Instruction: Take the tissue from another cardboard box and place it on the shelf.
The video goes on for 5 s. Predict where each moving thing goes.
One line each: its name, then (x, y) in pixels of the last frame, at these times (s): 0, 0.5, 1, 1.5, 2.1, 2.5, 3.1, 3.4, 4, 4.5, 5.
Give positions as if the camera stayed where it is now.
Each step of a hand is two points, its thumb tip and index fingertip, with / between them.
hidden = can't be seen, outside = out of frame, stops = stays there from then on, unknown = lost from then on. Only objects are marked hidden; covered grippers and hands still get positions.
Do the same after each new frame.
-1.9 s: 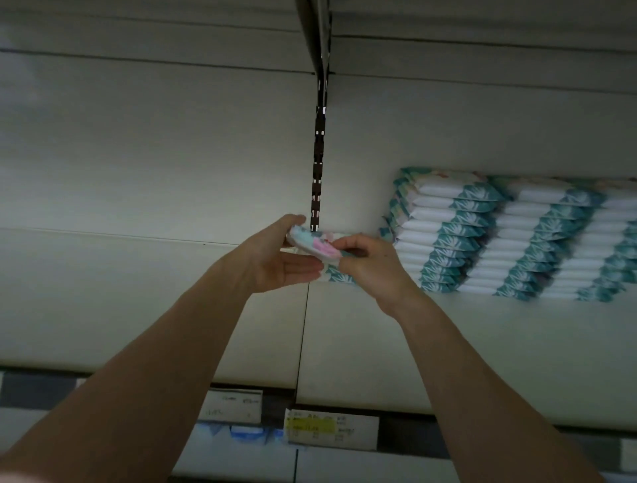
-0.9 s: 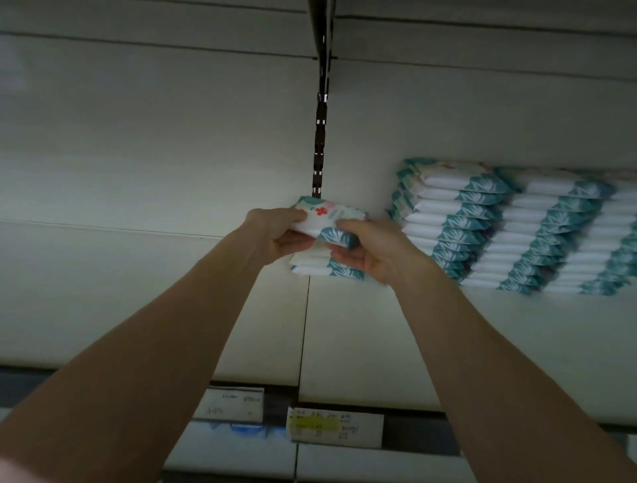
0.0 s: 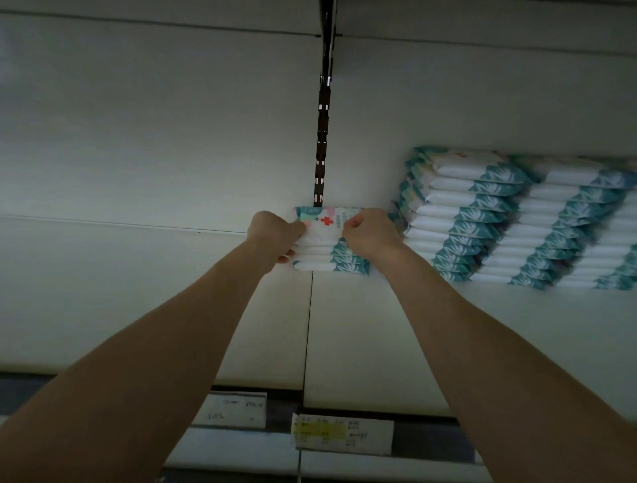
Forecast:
white and teal wipe pack: (326, 223) (331, 223) (325, 223) (339, 243) hidden hidden hidden hidden hidden hidden hidden
left hand: (302, 223)/(294, 236) (317, 220)/(329, 208) (303, 215)/(309, 202) (222, 304)/(199, 284) outside unknown
right hand: (352, 229)/(348, 238) (341, 235)/(336, 212) (344, 227)/(333, 210) (274, 315)/(263, 296) outside unknown

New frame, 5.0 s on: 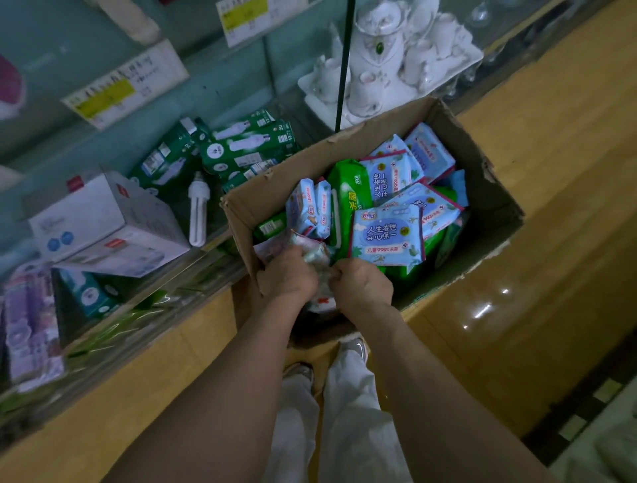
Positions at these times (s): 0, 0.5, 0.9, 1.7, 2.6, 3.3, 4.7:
white and teal wipe pack: (324, 297) (372, 234) (635, 275) hidden hidden hidden hidden
white and teal wipe pack: (311, 254) (314, 249) (521, 281) hidden hidden hidden hidden
left hand: (306, 263)/(302, 254) (296, 225)/(292, 221) (571, 206)/(554, 224) unknown
right hand: (337, 270)/(338, 271) (443, 229)/(422, 259) outside unknown

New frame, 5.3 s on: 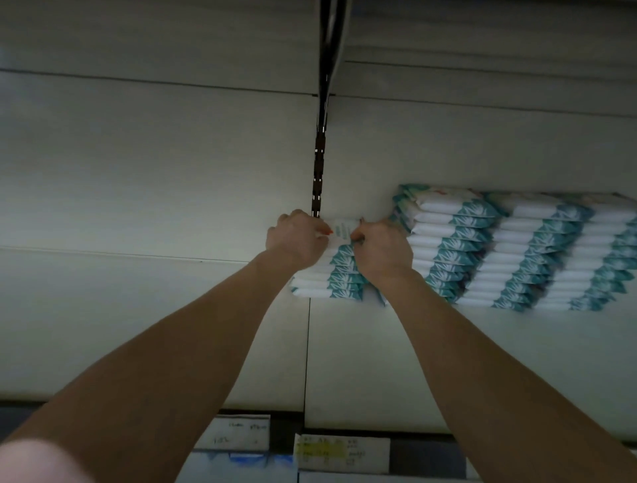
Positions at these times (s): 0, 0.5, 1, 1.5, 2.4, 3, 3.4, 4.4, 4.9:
white and teal wipe pack: (339, 235) (322, 236) (330, 236) stops
left hand: (324, 231)/(331, 225) (305, 229)/(302, 214) (254, 297)/(240, 282) outside unknown
right hand: (363, 238)/(353, 233) (343, 227)/(338, 220) (295, 294)/(281, 295) outside unknown

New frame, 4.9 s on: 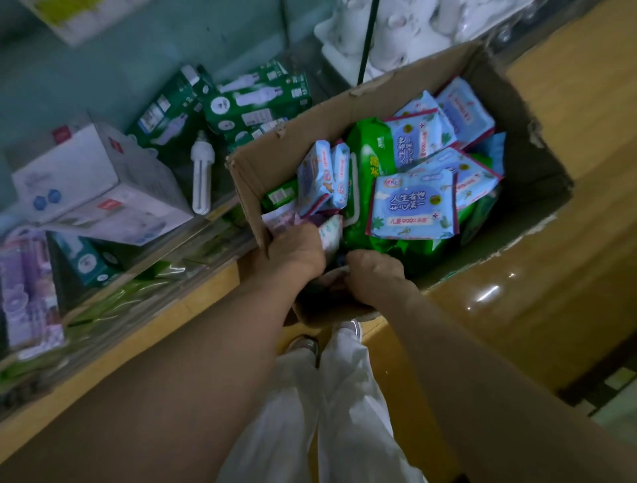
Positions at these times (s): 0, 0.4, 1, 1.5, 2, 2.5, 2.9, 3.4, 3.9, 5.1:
white and teal wipe pack: (333, 278) (375, 239) outside hidden hidden hidden hidden hidden hidden hidden
white and teal wipe pack: (326, 237) (310, 218) (574, 227) hidden hidden hidden hidden hidden hidden hidden
left hand: (318, 244)/(306, 226) (318, 212)/(293, 187) outside unknown
right hand: (347, 267)/(353, 261) (403, 213)/(422, 251) outside unknown

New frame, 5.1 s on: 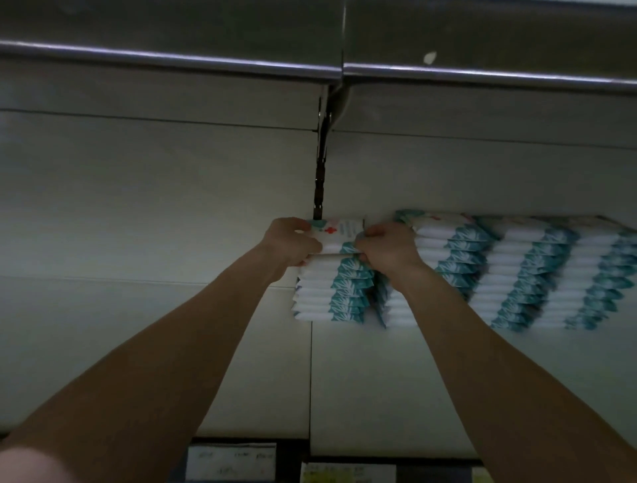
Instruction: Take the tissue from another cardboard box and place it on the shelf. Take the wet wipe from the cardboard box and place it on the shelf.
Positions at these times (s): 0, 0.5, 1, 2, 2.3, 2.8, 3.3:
right hand: (357, 240)/(363, 248) (345, 251)/(342, 235) (345, 249)/(334, 233) outside outside unknown

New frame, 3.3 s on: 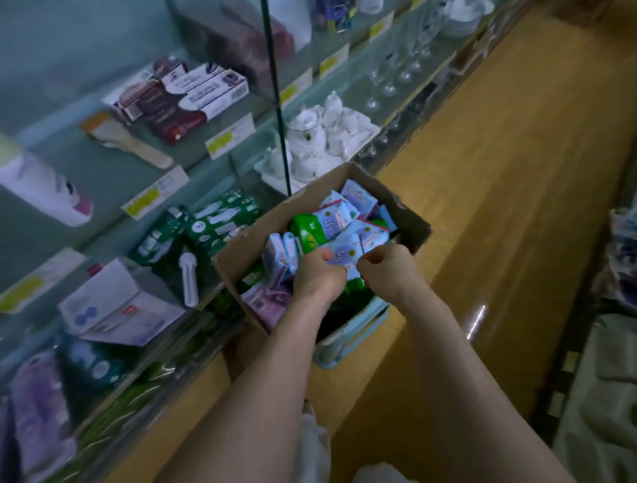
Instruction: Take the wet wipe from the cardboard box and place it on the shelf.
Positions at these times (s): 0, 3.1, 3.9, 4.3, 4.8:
blue wipe pack with red edges: (343, 253) (311, 258) (392, 230) outside outside
blue wipe pack with red edges: (369, 236) (339, 230) (473, 268) outside hidden
left hand: (338, 265)/(332, 254) (310, 254)/(293, 242) (386, 226)/(373, 218) outside unknown
right hand: (365, 265)/(370, 278) (341, 241)/(351, 239) (482, 274)/(482, 280) outside unknown

